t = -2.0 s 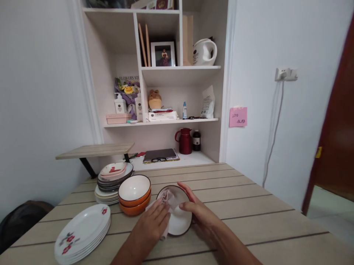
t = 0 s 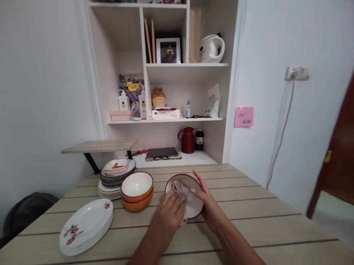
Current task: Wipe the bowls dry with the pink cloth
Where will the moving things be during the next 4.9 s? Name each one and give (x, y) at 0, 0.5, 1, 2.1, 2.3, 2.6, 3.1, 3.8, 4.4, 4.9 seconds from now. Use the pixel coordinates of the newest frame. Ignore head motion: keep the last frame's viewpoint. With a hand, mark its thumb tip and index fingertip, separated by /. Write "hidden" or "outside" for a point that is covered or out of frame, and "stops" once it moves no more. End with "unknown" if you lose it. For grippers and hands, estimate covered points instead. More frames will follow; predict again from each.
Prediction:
red bowl with white interior: (184, 196) (180, 188) (190, 195) (179, 193) (174, 192) (184, 197) (186, 197) (181, 195) (179, 198) (178, 201)
pink cloth: (180, 194) (180, 191) (188, 197) (179, 195) (178, 199) (188, 201) (184, 199) (178, 196) (182, 199) (184, 217)
left hand: (181, 209)/(186, 204) (182, 208)/(191, 198) (186, 210)/(190, 206) (178, 207)/(183, 200) (180, 211)/(186, 201) (188, 212)/(195, 205) (180, 207)/(184, 202) (175, 206)/(181, 204) (175, 215)/(185, 198) (182, 224)/(186, 220)
right hand: (191, 188)/(193, 171) (187, 188)/(191, 172) (196, 188)/(194, 175) (186, 195)/(188, 175) (182, 195)/(183, 177) (192, 191)/(189, 178) (192, 193)/(192, 175) (187, 196)/(183, 183) (186, 197)/(186, 178) (187, 198)/(185, 181)

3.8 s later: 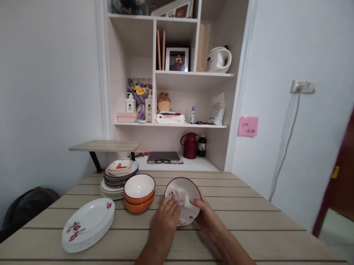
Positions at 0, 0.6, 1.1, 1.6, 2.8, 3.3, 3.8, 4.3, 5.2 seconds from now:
red bowl with white interior: (183, 200) (182, 203) (180, 207) (184, 203) (185, 203) (184, 202) (185, 206) (185, 209) (185, 214)
pink cloth: (180, 202) (184, 204) (185, 223) (169, 210) (184, 212) (191, 217) (184, 220) (180, 218) (187, 192)
left hand: (176, 211)/(182, 209) (176, 221)/(187, 204) (183, 230)/(187, 226) (180, 210)/(178, 217) (186, 219)/(191, 213) (190, 222)/(197, 215) (185, 227)/(186, 223) (185, 224)/(189, 220) (179, 186)/(181, 183)

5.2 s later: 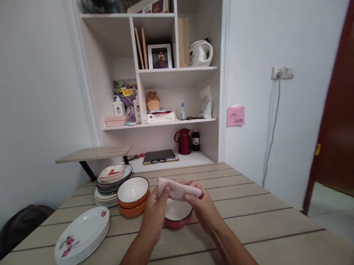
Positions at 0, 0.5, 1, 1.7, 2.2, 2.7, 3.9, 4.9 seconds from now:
red bowl with white interior: (177, 212) (175, 205) (182, 208) (179, 207) (176, 204) (177, 203) (174, 202) hidden
pink cloth: (178, 190) (201, 181) (190, 186) (184, 189) (181, 191) (191, 187) (193, 189) (172, 200)
left hand: (169, 186)/(173, 181) (186, 229)/(186, 206) (186, 229)/(181, 227) (186, 225)/(180, 224) (184, 217)/(179, 217) (188, 227)/(192, 219) (179, 228)/(182, 210) unknown
right hand: (184, 195)/(187, 194) (206, 184)/(211, 185) (190, 186)/(196, 188) (184, 192)/(177, 189) (179, 194)/(173, 187) (186, 184)/(182, 183) (188, 184)/(184, 185) (173, 210)/(163, 202)

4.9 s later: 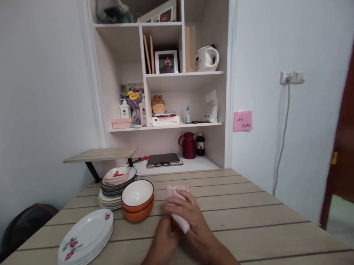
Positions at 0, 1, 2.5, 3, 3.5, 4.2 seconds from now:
pink cloth: (178, 206) (192, 196) (179, 202) (181, 199) (188, 197) (195, 194)
right hand: (178, 217)/(168, 207) (187, 192)/(183, 190) (180, 212)/(172, 200) (181, 210)/(172, 198) (185, 200)/(177, 191) (190, 191)/(186, 189)

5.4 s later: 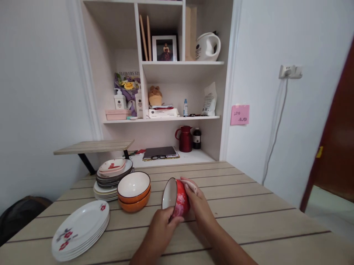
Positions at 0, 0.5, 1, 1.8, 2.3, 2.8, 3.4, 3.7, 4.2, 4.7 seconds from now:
pink cloth: (190, 185) (184, 186) (180, 189) (182, 188) (189, 191) (187, 207) (174, 191) (201, 182) (182, 185) (179, 194)
left hand: (180, 218)/(177, 224) (184, 215)/(178, 219) (185, 216)/(179, 218) (175, 208)/(178, 203) (172, 204)/(176, 202) (180, 210)/(178, 211) (180, 213)/(175, 217) (179, 218)/(180, 221) (180, 217)/(186, 223) (179, 216)/(186, 217)
right hand: (185, 184)/(180, 181) (181, 191)/(174, 182) (178, 197)/(169, 188) (182, 194)/(174, 184) (185, 182)/(180, 182) (187, 189)/(182, 196) (178, 200)/(170, 191) (208, 176)/(204, 173) (188, 191)/(184, 184) (187, 198)/(177, 191)

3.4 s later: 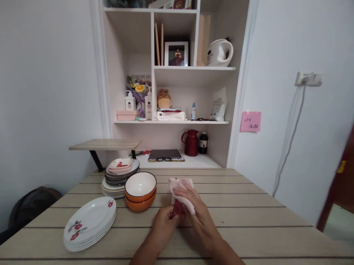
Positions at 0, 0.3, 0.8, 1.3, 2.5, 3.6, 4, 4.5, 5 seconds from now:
red bowl with white interior: (180, 204) (181, 200) (183, 203) (186, 201) (185, 200) (180, 200) (186, 197) (184, 203) (184, 205)
pink cloth: (182, 194) (209, 187) (190, 189) (186, 198) (188, 201) (182, 203) (186, 198) (183, 201) (180, 199)
left hand: (186, 216)/(180, 220) (185, 221)/(186, 225) (185, 221)/(192, 228) (185, 220)/(192, 221) (184, 216)/(191, 198) (187, 219)/(188, 219) (190, 217)/(198, 213) (180, 223)/(195, 208) (178, 218)/(185, 216)
right hand: (185, 203)/(177, 193) (217, 181)/(212, 179) (195, 195)/(192, 187) (194, 202)/(183, 194) (197, 190)/(199, 187) (189, 209)/(189, 190) (196, 195)/(194, 193) (193, 199)/(190, 182) (194, 200)/(188, 182)

